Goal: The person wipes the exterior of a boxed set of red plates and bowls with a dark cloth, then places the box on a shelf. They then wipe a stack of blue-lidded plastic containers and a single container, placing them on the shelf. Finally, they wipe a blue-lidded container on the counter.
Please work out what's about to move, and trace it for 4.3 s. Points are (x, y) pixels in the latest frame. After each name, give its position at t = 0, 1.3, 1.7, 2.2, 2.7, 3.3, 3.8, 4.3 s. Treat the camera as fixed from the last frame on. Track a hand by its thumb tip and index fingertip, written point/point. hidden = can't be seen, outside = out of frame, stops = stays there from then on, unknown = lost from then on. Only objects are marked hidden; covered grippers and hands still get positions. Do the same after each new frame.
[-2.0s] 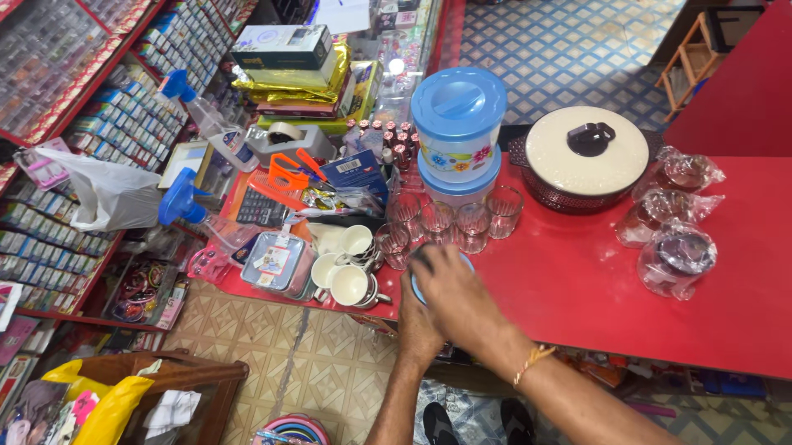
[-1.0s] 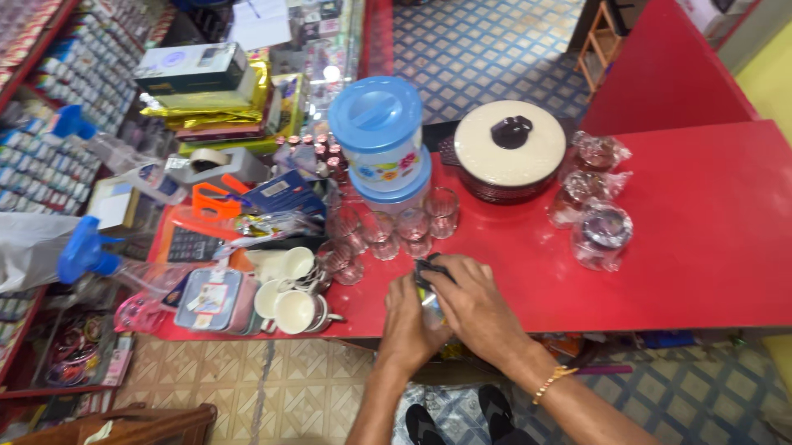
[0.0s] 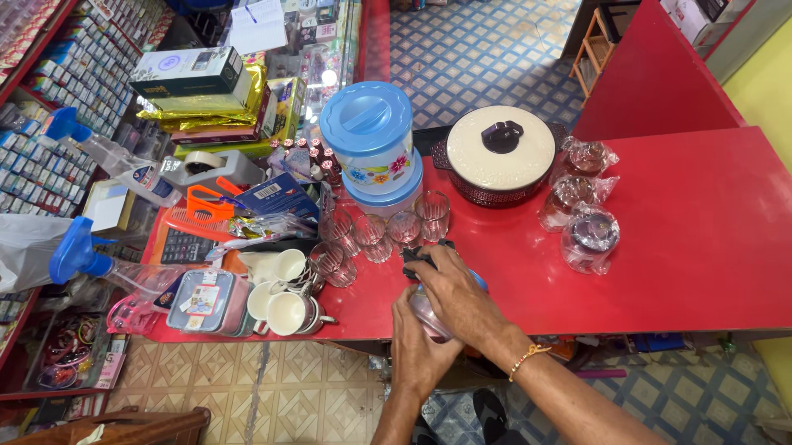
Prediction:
small floral plastic container with blue lid: (433, 309) (429, 298) (418, 308) (422, 299) (421, 300) (446, 299) (429, 298) (428, 297)
dark wiping cloth: (421, 258) (458, 283) (419, 284) (425, 284) (424, 275) (484, 248) (430, 259) (431, 255)
left hand: (470, 336)/(411, 287) (444, 323)/(403, 267) (452, 318)/(405, 277) (454, 319)/(410, 275) (455, 317)/(408, 274) (457, 326)/(416, 276) (451, 312)/(423, 274) (452, 323)/(411, 267)
right hand: (422, 285)/(412, 266) (459, 289)/(451, 275) (432, 314)/(413, 287) (435, 305)/(420, 278) (436, 298)/(420, 272) (487, 259)/(483, 245) (444, 281)/(432, 261) (441, 281)/(427, 259)

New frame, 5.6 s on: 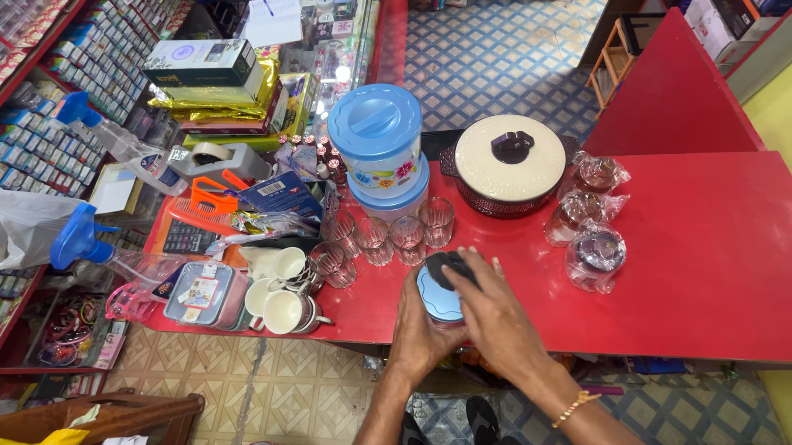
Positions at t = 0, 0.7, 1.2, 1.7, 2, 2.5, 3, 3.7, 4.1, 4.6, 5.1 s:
small floral plastic container with blue lid: (443, 294) (453, 299) (441, 294) (441, 287) (422, 302) (241, 405) outside hidden hidden hidden hidden
dark wiping cloth: (450, 268) (484, 263) (455, 263) (425, 290) (443, 289) (312, 385) outside outside hidden hidden hidden
left hand: (477, 323)/(421, 260) (450, 291)/(418, 278) (464, 317)/(417, 267) (449, 310)/(420, 277) (461, 321)/(397, 286) (296, 397)/(210, 409) outside unknown
right hand: (462, 296)/(449, 264) (489, 286)/(484, 262) (467, 294)/(457, 267) (439, 319)/(424, 290) (458, 307)/(441, 289) (328, 393)/(315, 379) outside outside unknown

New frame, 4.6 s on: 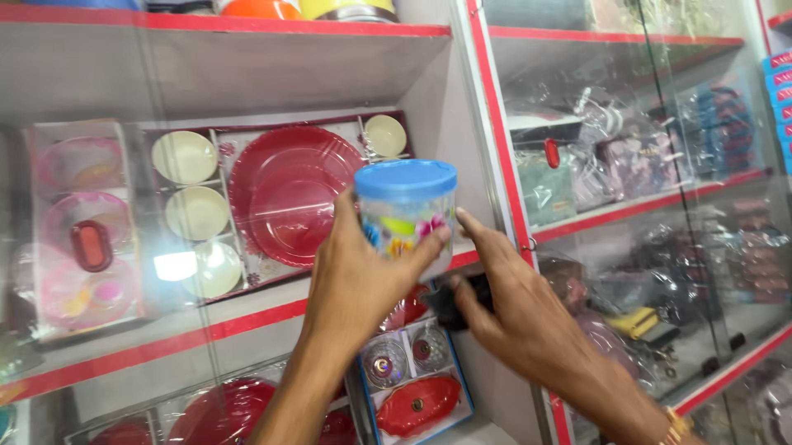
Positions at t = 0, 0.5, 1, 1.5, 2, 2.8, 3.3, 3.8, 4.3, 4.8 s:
small floral plastic container with blue lid: (407, 216) (421, 215) (416, 221) (416, 222) (417, 225) (389, 230) hidden hidden hidden hidden
dark wiping cloth: (455, 300) (463, 302) (458, 300) (462, 305) (469, 311) (411, 343) (476, 387) hidden hidden hidden
left hand: (443, 238)/(369, 192) (442, 218)/(426, 221) (428, 227)/(414, 229) (425, 232)/(414, 231) (426, 224)/(394, 242) (397, 327)/(402, 331) unknown
right hand: (456, 285)/(467, 206) (471, 277)/(469, 220) (466, 277)/(459, 225) (470, 283)/(460, 230) (470, 287)/(461, 238) (425, 311)/(430, 315) outside/(501, 395) unknown

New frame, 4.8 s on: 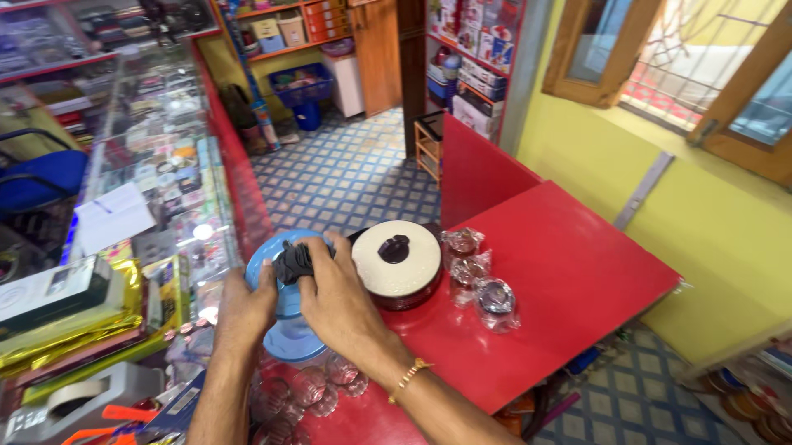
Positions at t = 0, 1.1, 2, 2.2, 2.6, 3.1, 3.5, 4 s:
dark wiping cloth: (295, 261) (417, 302) (296, 269) (326, 300) (352, 373) (362, 415) (357, 417) outside
medium floral plastic container with blue lid: (285, 277) (423, 342) (436, 337) stops
large floral plastic container with blue lid: (295, 342) (295, 342) (279, 294) (305, 337) (339, 426) outside outside outside
left hand: (269, 263)/(256, 268) (412, 335)/(391, 328) (265, 294)/(241, 293) (285, 337)/(258, 338) (319, 418)/(288, 418) outside outside outside/(292, 436)
right hand: (307, 279)/(304, 245) (428, 315)/(420, 288) (308, 284)/(306, 256) (338, 317)/(331, 284) (366, 391)/(356, 360) (383, 439)/(366, 402) (373, 434)/(358, 397) outside/(333, 418)

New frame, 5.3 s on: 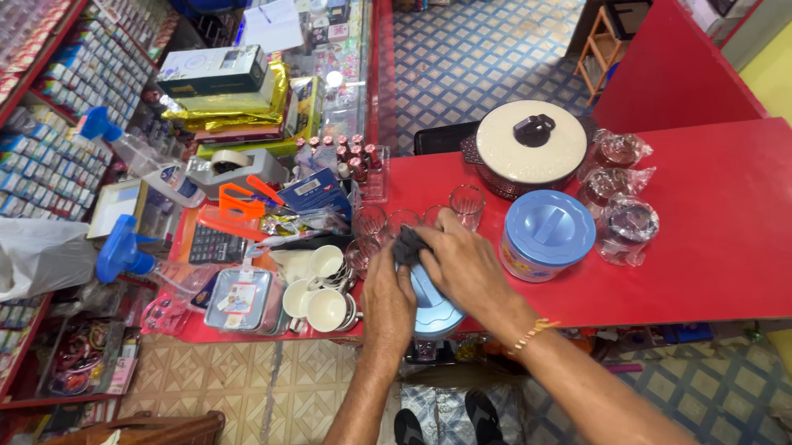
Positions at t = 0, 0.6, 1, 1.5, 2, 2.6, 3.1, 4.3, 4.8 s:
dark wiping cloth: (410, 246) (471, 268) (419, 272) (424, 286) (415, 276) (420, 290) (417, 311) (404, 321) (420, 255)
large floral plastic container with blue lid: (429, 300) (428, 285) (426, 287) (419, 283) (418, 282) (419, 281) (416, 282) (417, 286) (454, 290)
left hand: (401, 262)/(394, 236) (403, 257)/(393, 237) (386, 262)/(386, 243) (412, 287)/(416, 250) (406, 277)/(407, 247) (404, 287)/(413, 260) (399, 313)/(403, 297) (398, 320)/(386, 306) (413, 264)/(427, 254)
right hand: (425, 254)/(417, 232) (478, 277)/(472, 255) (432, 325)/(443, 249) (425, 342)/(441, 256) (420, 337)/(438, 253) (427, 334)/(435, 256) (428, 338)/(432, 256) (430, 338)/(429, 257) (426, 300)/(427, 254)

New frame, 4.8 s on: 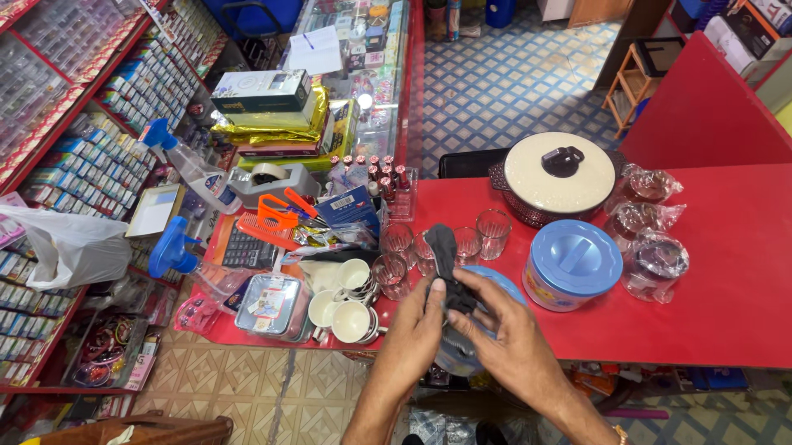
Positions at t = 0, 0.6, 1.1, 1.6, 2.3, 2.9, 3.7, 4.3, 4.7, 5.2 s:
dark wiping cloth: (448, 274) (429, 272) (430, 282) (526, 297) (480, 289) (436, 329) (456, 303) (467, 267) (476, 273) (455, 281)
large floral plastic container with blue lid: (480, 311) (447, 322) (454, 299) (456, 295) (441, 336) (461, 344) (453, 334) (447, 322) (455, 331) (453, 321)
left hand: (441, 282)/(454, 274) (414, 309)/(407, 282) (424, 308)/(411, 273) (491, 341)/(427, 245) (463, 373)/(381, 311) (472, 405)/(410, 312) (413, 337)/(421, 335) (465, 367)/(400, 301) (459, 352)/(420, 314) (479, 383)/(410, 290)
right hand: (452, 318)/(454, 274) (445, 295)/(442, 259) (438, 299)/(428, 272) (534, 296)/(527, 270) (483, 295)/(471, 279) (448, 337)/(441, 319) (454, 321)/(454, 298) (463, 307)/(458, 283) (474, 302)/(470, 284) (457, 294)/(457, 277)

